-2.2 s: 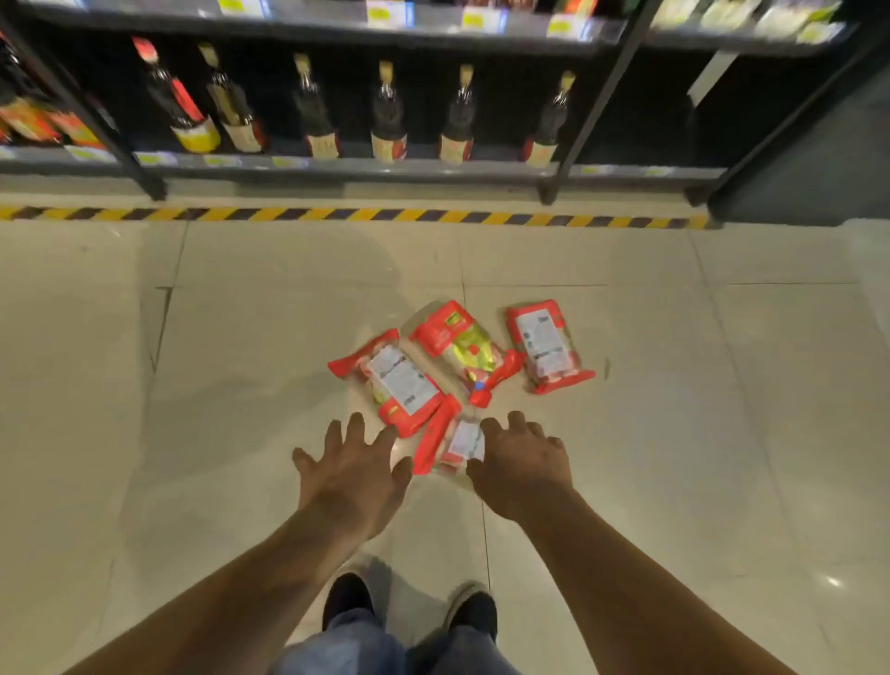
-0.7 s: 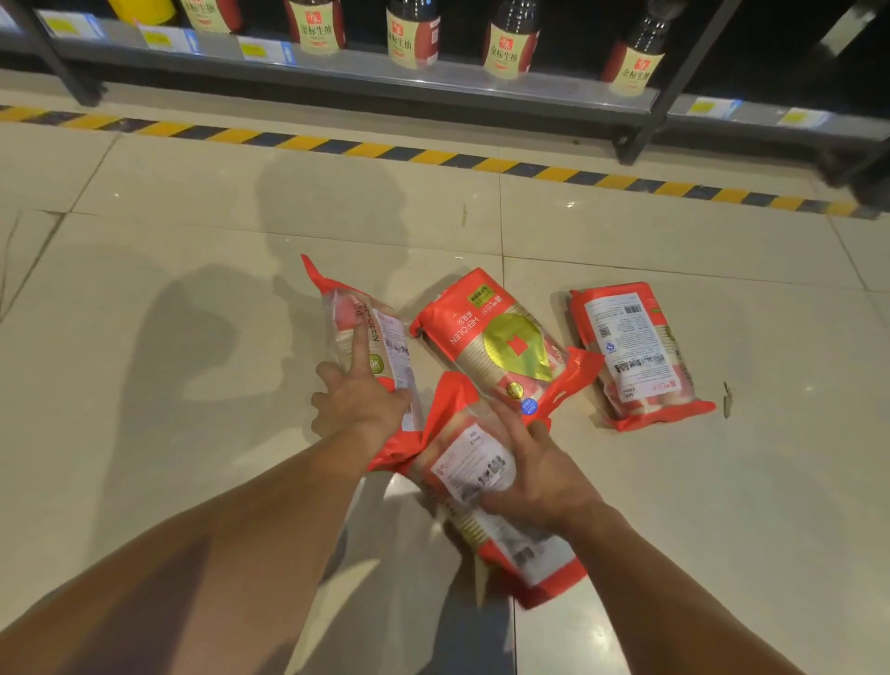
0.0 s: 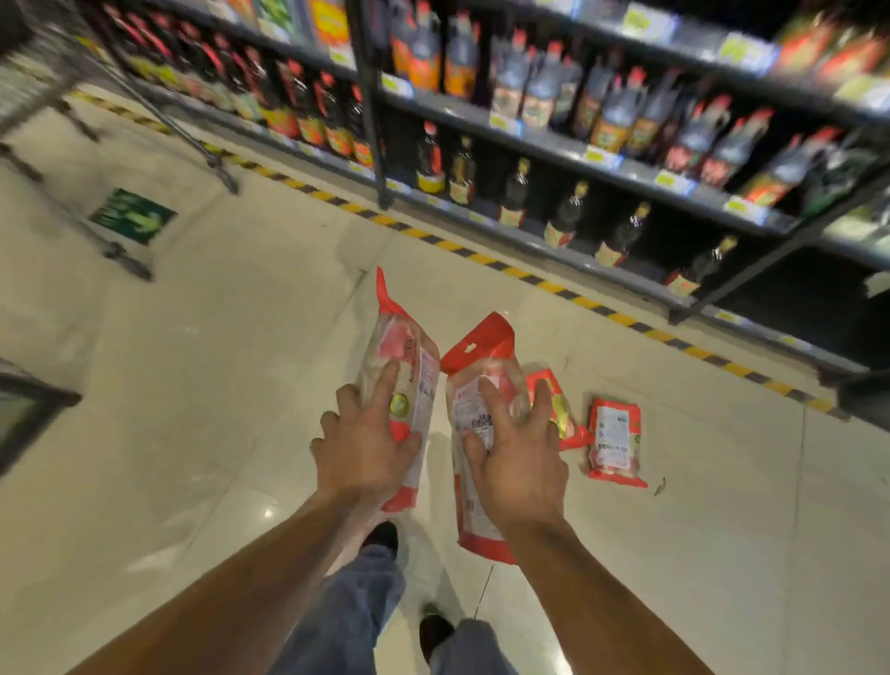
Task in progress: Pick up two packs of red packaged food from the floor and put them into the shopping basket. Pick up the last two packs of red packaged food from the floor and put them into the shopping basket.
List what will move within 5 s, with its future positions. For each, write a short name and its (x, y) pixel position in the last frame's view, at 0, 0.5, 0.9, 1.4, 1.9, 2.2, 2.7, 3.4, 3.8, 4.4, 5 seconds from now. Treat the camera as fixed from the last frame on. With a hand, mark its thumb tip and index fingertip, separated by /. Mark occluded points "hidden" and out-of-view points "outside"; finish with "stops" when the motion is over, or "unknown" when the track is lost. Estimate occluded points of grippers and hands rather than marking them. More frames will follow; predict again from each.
red food pack with white label: (399, 390) outside hidden hidden hidden hidden outside outside outside outside hidden
red food pack with white label: (485, 431) outside hidden hidden hidden hidden outside outside outside outside hidden
right hand: (464, 422)/(486, 369) outside unknown

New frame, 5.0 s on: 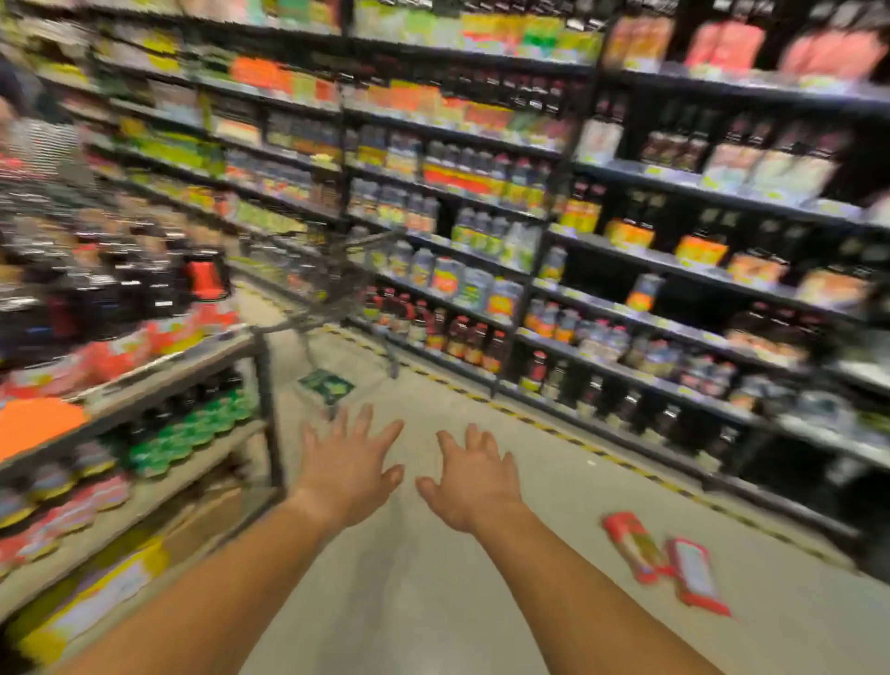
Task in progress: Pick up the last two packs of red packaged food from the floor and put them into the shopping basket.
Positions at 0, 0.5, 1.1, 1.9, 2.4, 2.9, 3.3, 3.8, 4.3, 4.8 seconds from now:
red food pack with gold emblem: (637, 546) (637, 546) (637, 546) (637, 546) (637, 543) (648, 542) (656, 542) (703, 465) (721, 401) (632, 419)
red food pack with white label: (695, 573) (695, 573) (695, 573) (695, 573) (689, 572) (683, 567) (683, 562) (736, 474) (769, 397) (683, 403)
left hand: (417, 459)/(412, 410) (646, 437)/(653, 409) (735, 435)/(731, 419) (692, 524)/(685, 519) (649, 548)/(623, 520) (660, 544)/(644, 516) (668, 545)/(663, 521) (715, 464)/(706, 439) (736, 394)/(715, 363) (638, 417)/(618, 369)
right hand: (428, 470)/(452, 422) (657, 451)/(686, 437) (791, 466)/(811, 462) (718, 531)/(721, 533) (683, 560)/(703, 555) (681, 556)/(693, 546) (682, 552)/(686, 536) (734, 460)/(728, 443) (761, 380)/(748, 357) (667, 394)/(650, 358)

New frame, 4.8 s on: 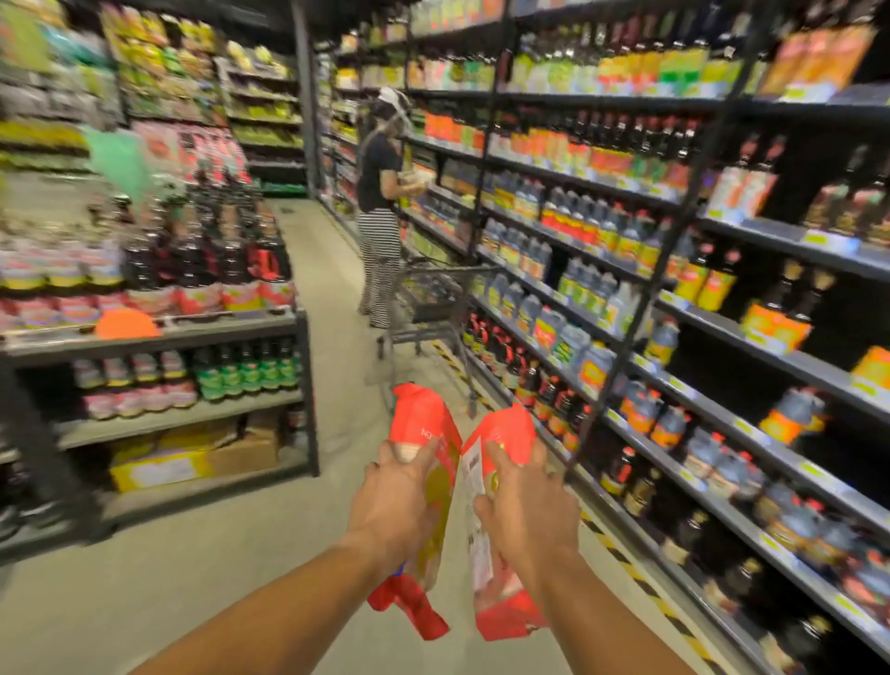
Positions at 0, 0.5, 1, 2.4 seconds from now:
red food pack with gold emblem: (421, 501) (61, 473) outside outside
red food pack with white label: (501, 518) (154, 449) outside outside
left hand: (421, 499)/(426, 430) (81, 472)/(71, 404) outside outside
right hand: (471, 491)/(480, 437) (134, 431)/(137, 381) outside outside

